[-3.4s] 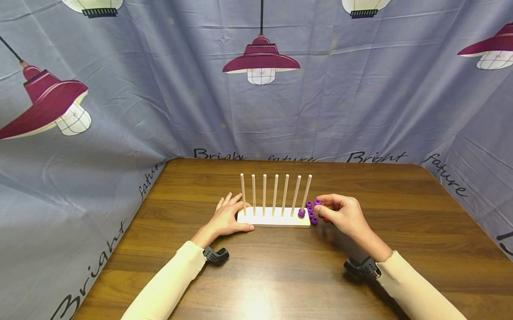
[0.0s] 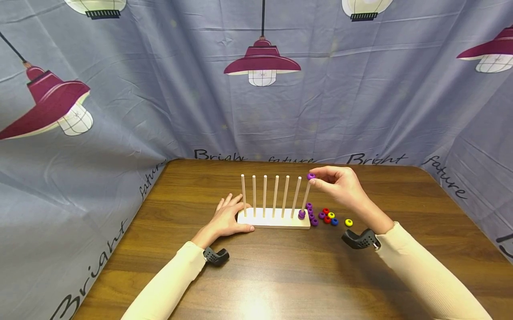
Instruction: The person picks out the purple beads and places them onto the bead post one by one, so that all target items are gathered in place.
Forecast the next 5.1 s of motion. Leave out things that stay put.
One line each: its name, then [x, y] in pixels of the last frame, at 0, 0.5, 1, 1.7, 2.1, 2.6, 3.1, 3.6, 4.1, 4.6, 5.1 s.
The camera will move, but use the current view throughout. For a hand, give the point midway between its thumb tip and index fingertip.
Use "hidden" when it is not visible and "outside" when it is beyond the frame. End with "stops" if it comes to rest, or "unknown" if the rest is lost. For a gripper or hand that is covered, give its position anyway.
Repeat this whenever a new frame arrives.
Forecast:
purple bead: [310, 176] [310, 178] [310, 178] [302, 212] stops
right hand: [315, 179] [314, 179] [315, 181] [317, 181] [319, 184] [326, 193] [325, 204] [324, 211] [324, 218] [323, 221] [323, 222]

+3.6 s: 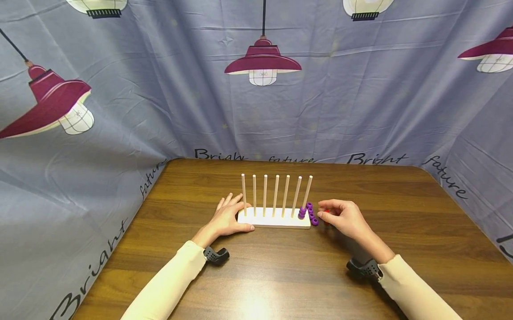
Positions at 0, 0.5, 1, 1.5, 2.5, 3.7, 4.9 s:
right hand: [325, 211] [324, 218] [323, 221] stops

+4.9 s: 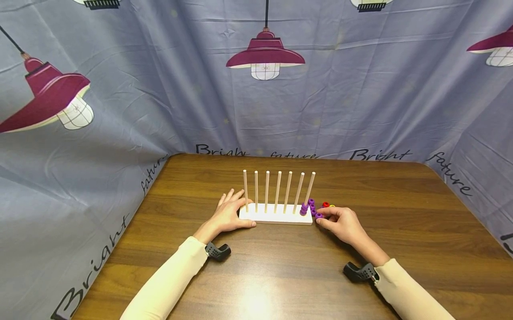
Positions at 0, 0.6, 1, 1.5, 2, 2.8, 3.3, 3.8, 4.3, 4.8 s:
purple bead: [319, 216] [319, 216] [319, 216] [321, 209] [323, 195] [323, 175] [321, 166] [316, 170] stops
right hand: [323, 218] [323, 219] [323, 219] [326, 210] [327, 197] [327, 178] [324, 169] [319, 172] [318, 174] [317, 176]

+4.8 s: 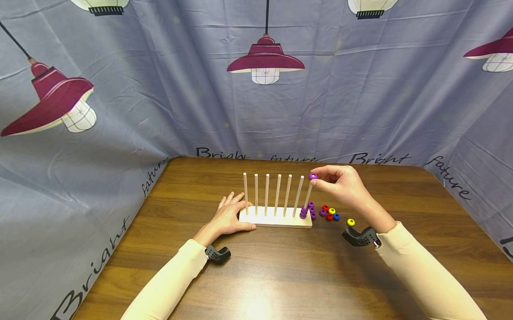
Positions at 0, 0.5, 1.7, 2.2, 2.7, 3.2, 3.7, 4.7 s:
purple bead: [313, 177] [313, 178] [304, 207] stops
right hand: [316, 179] [316, 180] [319, 182] [325, 189] [325, 204] [327, 214] [331, 211] [329, 210]

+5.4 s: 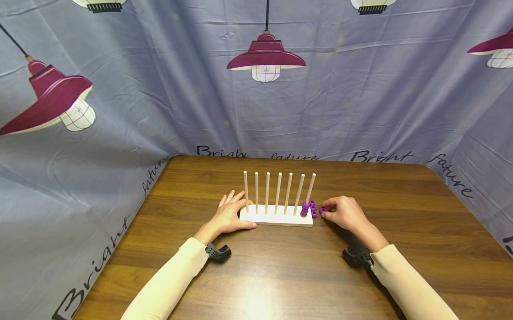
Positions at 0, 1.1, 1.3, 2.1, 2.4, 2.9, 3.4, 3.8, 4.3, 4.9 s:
purple bead: [323, 211] [323, 209] [323, 209] [323, 206] [323, 206] [323, 206] [325, 205] [325, 203] [325, 191] [324, 178]
right hand: [329, 211] [328, 211] [328, 210] [328, 207] [327, 208] [327, 208] [328, 207] [328, 204] [328, 192] [328, 181]

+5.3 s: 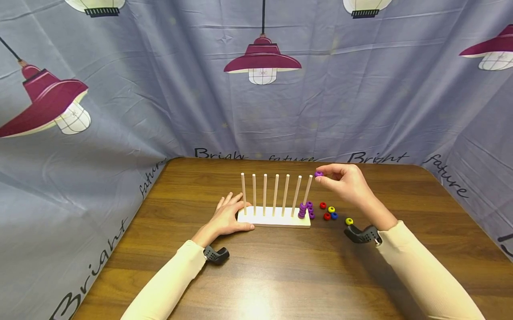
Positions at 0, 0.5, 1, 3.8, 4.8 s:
purple bead: [318, 174] [315, 170] [312, 172] [303, 204] [303, 204]
right hand: [322, 176] [318, 173] [316, 173] [317, 180] [323, 199]

